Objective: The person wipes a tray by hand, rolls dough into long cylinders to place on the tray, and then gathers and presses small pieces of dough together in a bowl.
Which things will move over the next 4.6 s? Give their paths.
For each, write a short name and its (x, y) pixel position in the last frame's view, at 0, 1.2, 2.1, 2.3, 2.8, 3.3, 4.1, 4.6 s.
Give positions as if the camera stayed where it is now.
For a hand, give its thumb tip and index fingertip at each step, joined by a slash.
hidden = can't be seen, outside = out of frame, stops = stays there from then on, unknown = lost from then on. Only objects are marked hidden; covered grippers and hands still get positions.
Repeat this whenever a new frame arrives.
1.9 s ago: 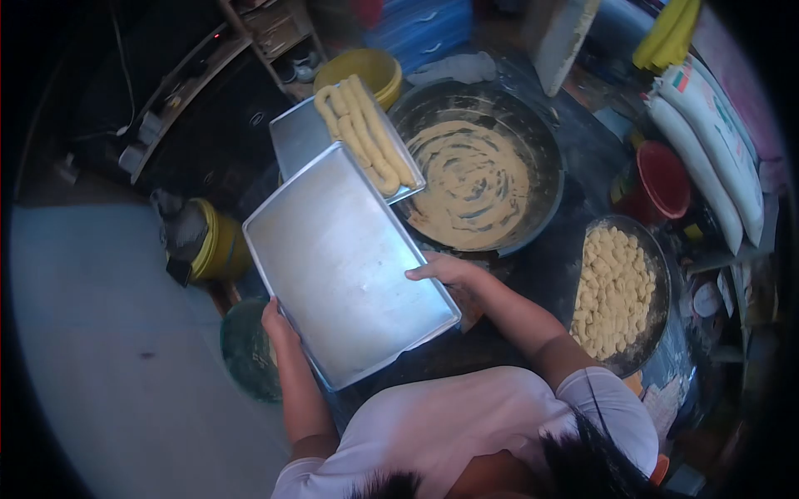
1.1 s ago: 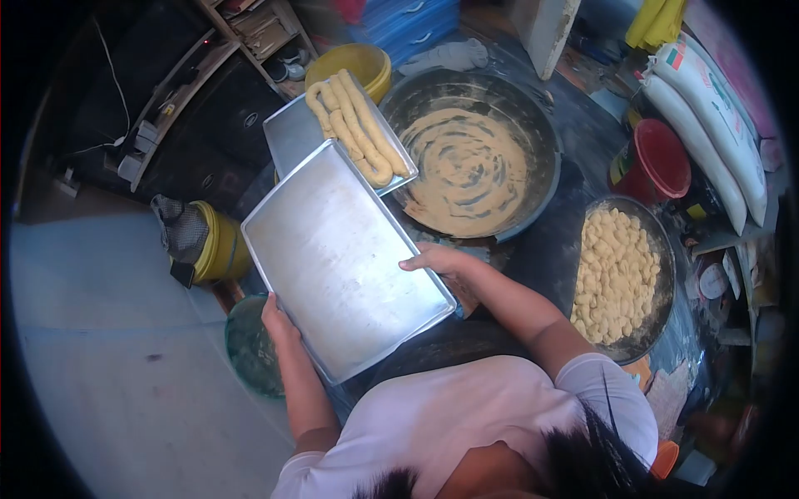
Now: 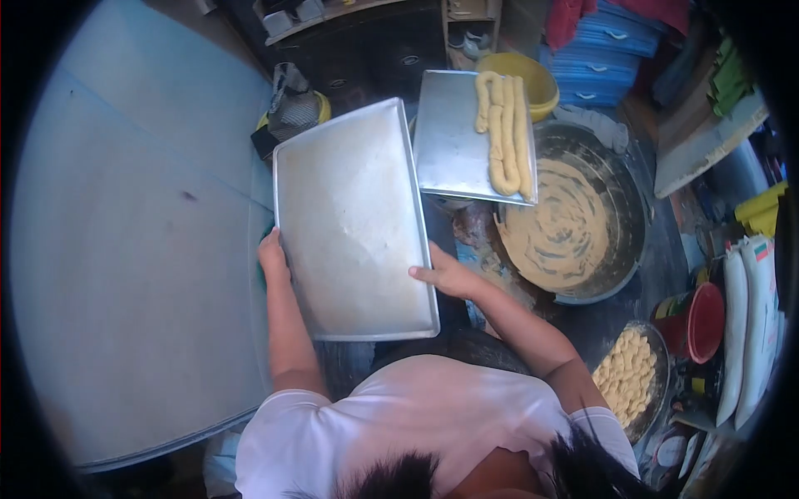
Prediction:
empty metal baking tray: (351, 227) (379, 219) (392, 223) (393, 225) (396, 227) (405, 233) (408, 230) (411, 227)
left hand: (277, 226)/(283, 231) (321, 233)/(290, 222) (330, 232)/(304, 218) (330, 232)/(306, 218) (333, 228)/(310, 216) (340, 221)/(329, 221) (328, 221)/(330, 222) (330, 218)/(334, 221)
right hand: (412, 267)/(413, 237) (446, 269)/(460, 249) (448, 274)/(462, 255) (447, 274)/(461, 256) (450, 274)/(462, 259) (456, 275)/(461, 260) (456, 271)/(451, 263) (459, 270)/(451, 264)

